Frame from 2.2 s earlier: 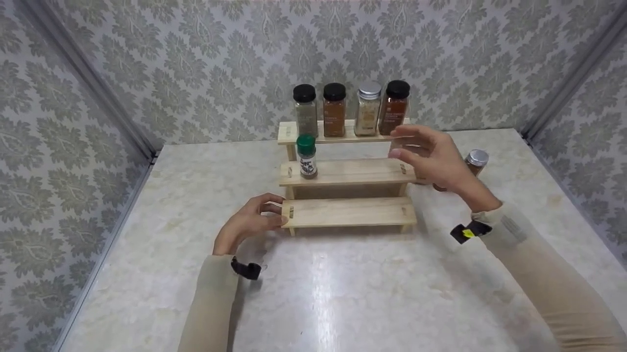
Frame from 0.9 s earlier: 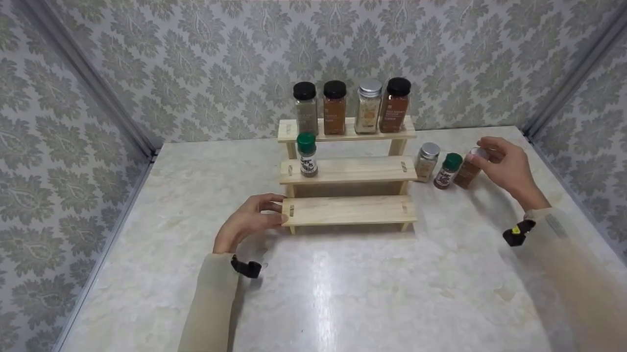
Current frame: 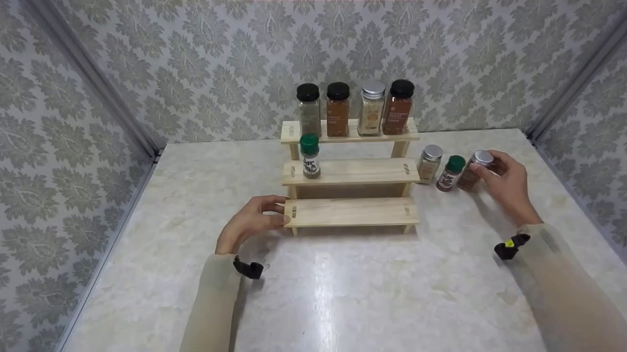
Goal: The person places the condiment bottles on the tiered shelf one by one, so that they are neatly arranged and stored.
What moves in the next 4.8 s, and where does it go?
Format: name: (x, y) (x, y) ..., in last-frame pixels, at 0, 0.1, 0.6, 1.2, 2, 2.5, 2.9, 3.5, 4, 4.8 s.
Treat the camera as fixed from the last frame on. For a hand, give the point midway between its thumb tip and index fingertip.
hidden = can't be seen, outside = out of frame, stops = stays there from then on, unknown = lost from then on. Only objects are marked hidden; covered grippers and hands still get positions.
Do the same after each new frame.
silver-capped jar of brown spice: (474, 171) (476, 170) (496, 157) (469, 146) (395, 141) (360, 145) (344, 152) (337, 154) stops
right hand: (471, 156) (473, 155) (492, 141) (466, 127) (388, 123) (351, 128) (333, 136) (327, 139) (330, 137) (396, 130)

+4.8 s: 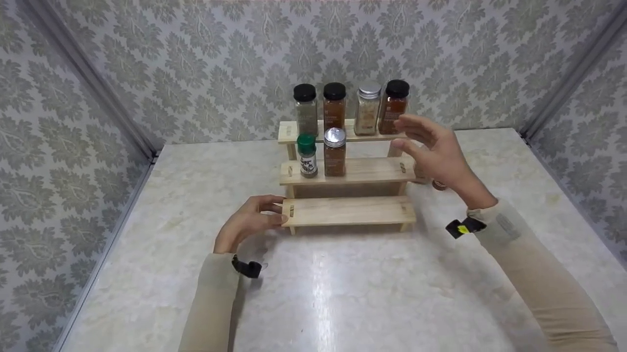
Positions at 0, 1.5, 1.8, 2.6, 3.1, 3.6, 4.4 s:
small green-capped bottle of red spice: (439, 186) (446, 172) (446, 172) (457, 160) (442, 148) (401, 147) (369, 155)
right hand: (392, 130) (443, 159) (444, 159) (455, 145) (440, 132) (400, 131) (365, 140)

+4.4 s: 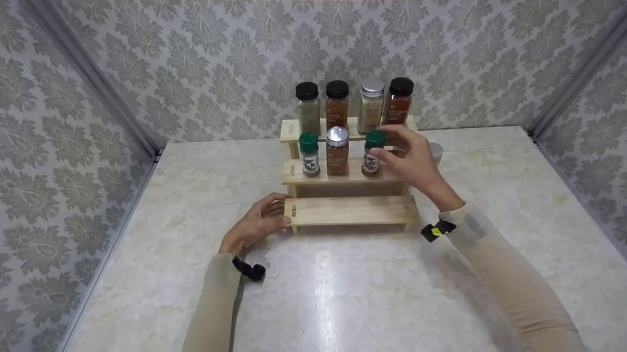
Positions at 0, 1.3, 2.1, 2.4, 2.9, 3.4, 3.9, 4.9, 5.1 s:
silver-capped jar of beige spice: (434, 154) (434, 154) (434, 154) (427, 163) (426, 162) (434, 159) (438, 147) (398, 148) (396, 150)
right hand: (368, 139) (413, 133) (427, 141) (425, 147) (424, 149) (432, 144) (438, 128) (398, 130) (395, 130)

